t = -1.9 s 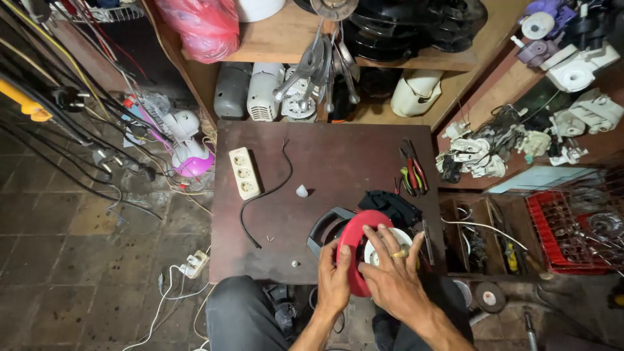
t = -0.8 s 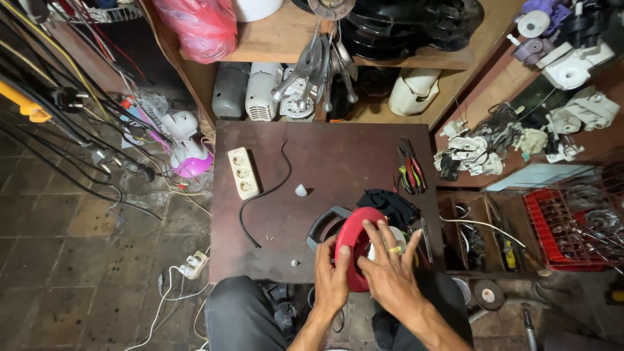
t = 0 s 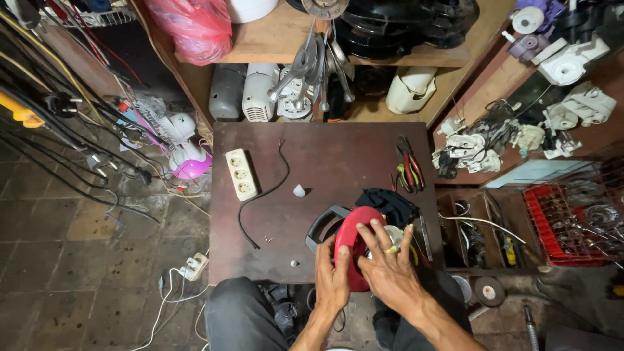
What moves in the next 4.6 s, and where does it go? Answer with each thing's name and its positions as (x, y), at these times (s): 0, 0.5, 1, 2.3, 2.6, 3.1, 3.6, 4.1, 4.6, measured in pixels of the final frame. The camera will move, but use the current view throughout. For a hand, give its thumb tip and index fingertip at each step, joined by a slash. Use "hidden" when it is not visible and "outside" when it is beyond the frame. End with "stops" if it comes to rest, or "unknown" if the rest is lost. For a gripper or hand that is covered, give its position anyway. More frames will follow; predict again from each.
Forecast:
red cable reel: (358, 249) (356, 247) (351, 246) (345, 261) stops
round white socket plate: (388, 245) (393, 229) (398, 213) (367, 219) (365, 221) (360, 219) (357, 220) (363, 225) (361, 226)
left hand: (343, 248)/(340, 237) (342, 246)/(335, 237) (327, 241)/(329, 245) (364, 233)/(369, 241) (366, 235)/(369, 240) (363, 232)/(367, 238) (361, 228)/(367, 237) (369, 239)/(374, 237) (369, 233)/(372, 239)
right hand: (364, 267)/(367, 272) (371, 258)/(369, 258) (402, 222)/(392, 217) (373, 235)/(371, 231) (374, 238)/(371, 234) (372, 235)/(367, 236) (369, 232)/(363, 227) (375, 235)/(380, 237) (372, 235)/(371, 232)

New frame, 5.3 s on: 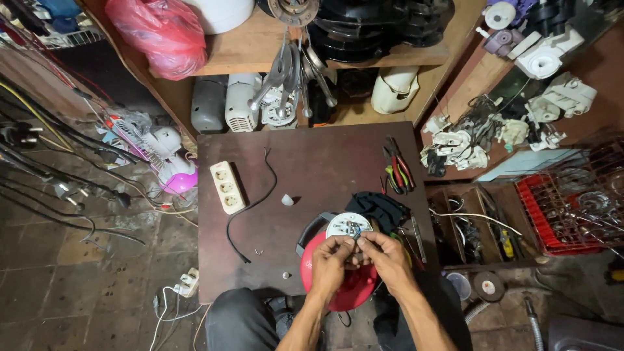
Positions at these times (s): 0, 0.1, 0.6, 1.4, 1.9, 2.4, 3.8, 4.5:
round white socket plate: (349, 233) (349, 234) (348, 234) (347, 233) (348, 234) (333, 234) (344, 230) (347, 229)
small white glue bottle: (288, 200) (288, 200) (288, 200) (288, 200) (288, 200) (282, 199) (381, 255) (383, 251)
right hand: (360, 242)/(357, 237) (359, 241)/(356, 235) (360, 242)/(358, 241) (360, 238)/(358, 238) (360, 237)/(361, 248) (287, 213)/(284, 191) (378, 258)/(372, 246) (382, 253)/(376, 245)

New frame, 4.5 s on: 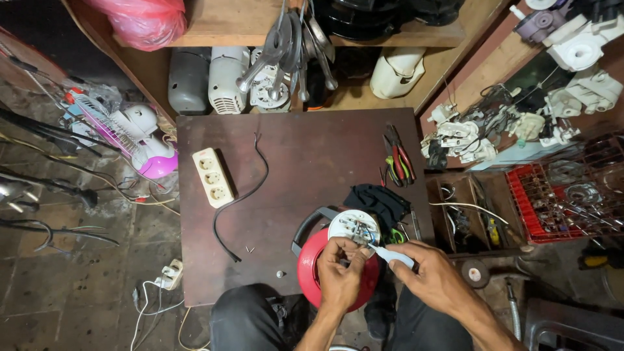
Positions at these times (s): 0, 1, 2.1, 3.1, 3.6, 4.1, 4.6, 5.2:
small white glue bottle: (394, 257) (394, 257) (392, 259) (388, 245) (387, 242) (389, 242) (387, 242) (389, 253)
left hand: (366, 249)/(356, 252) (366, 250)/(353, 246) (356, 243)/(362, 239) (355, 242)/(360, 241) (354, 242)/(359, 237) (360, 246)/(360, 238) (358, 243)/(359, 237) (355, 250)/(349, 236)
right hand: (393, 261)/(384, 249) (391, 259)/(383, 248) (391, 264)/(384, 253) (367, 242)/(361, 240) (366, 240)/(362, 245) (368, 240)/(363, 240) (367, 239)/(363, 240) (382, 259)/(381, 258)

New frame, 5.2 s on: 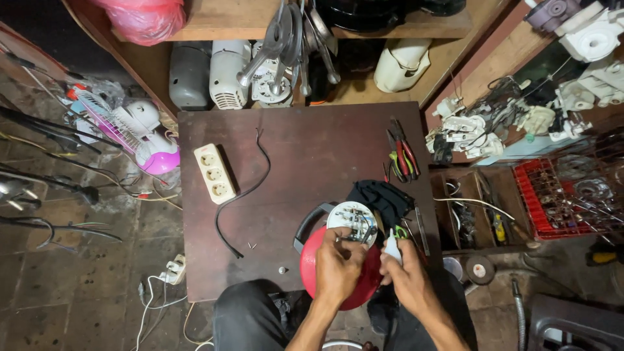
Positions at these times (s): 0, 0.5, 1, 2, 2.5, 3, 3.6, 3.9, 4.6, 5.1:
round white socket plate: (352, 225) (353, 226) (354, 226) (354, 227) (354, 228) (355, 220) (356, 219) (365, 225) (357, 222) (357, 224)
small white glue bottle: (392, 250) (390, 263) (390, 262) (391, 262) (395, 252) (257, 199) (259, 212) stops
yellow-handled pliers: hidden (405, 242) (405, 242) (405, 242) (405, 242) (405, 242) (405, 242) (405, 242) (414, 251) (422, 258)
left hand: (358, 247)/(351, 233) (368, 245)/(359, 236) (370, 249)/(360, 244) (371, 247)/(360, 246) (366, 245)/(356, 247) (348, 258)/(352, 261) (343, 262)/(348, 266) (357, 243)/(361, 246) (356, 244)/(355, 247) (356, 246)/(355, 248)
right hand: (385, 256)/(383, 255) (386, 270)/(384, 253) (385, 268)/(384, 252) (385, 267)/(384, 252) (393, 261)/(395, 246) (257, 208)/(259, 195) (267, 229)/(274, 211) (414, 225)/(414, 224) (405, 251)/(416, 234) (413, 262)/(411, 264)

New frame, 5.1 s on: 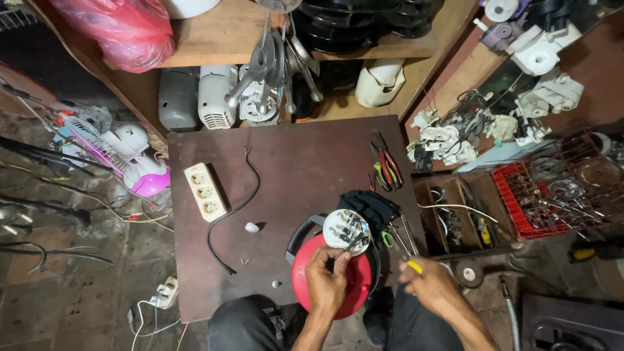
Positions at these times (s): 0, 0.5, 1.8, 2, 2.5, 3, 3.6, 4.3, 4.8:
yellow-handled pliers: (410, 262) (376, 269) (373, 259) (373, 259) (375, 260) (372, 261) (376, 258) (374, 253) (392, 227)
left hand: (346, 253)/(345, 255) (349, 255)/(348, 260) (344, 251)/(346, 257) (344, 252)/(346, 255) (352, 256)/(348, 261) (348, 255)/(347, 257) (340, 252)/(343, 257) (334, 250)/(340, 255) (325, 255)/(336, 249)
right hand: (402, 265)/(400, 268) (372, 270)/(363, 271) (372, 264)/(365, 258) (375, 267)/(365, 257) (370, 266)/(364, 251) (368, 264)/(365, 252) (368, 261)/(367, 249) (369, 257)/(363, 247) (391, 234)/(397, 227)

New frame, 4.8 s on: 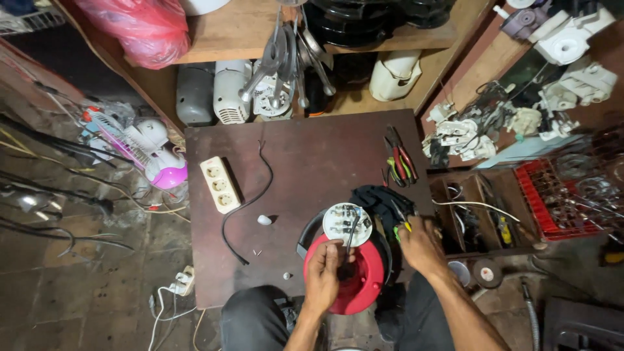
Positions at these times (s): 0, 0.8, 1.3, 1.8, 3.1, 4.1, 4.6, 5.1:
red cable reel: (344, 272) (343, 275) (344, 280) (352, 273) (349, 252) stops
round white socket plate: (347, 225) (346, 208) stops
left hand: (334, 248)/(345, 243) (330, 287)/(314, 285) (330, 289)/(315, 284) (334, 281)/(322, 266) (332, 264)/(315, 258) stops
right hand: (403, 229)/(409, 223) (379, 250)/(378, 239) (360, 237)/(366, 221) (370, 246)/(373, 221) (369, 237)/(372, 224) stops

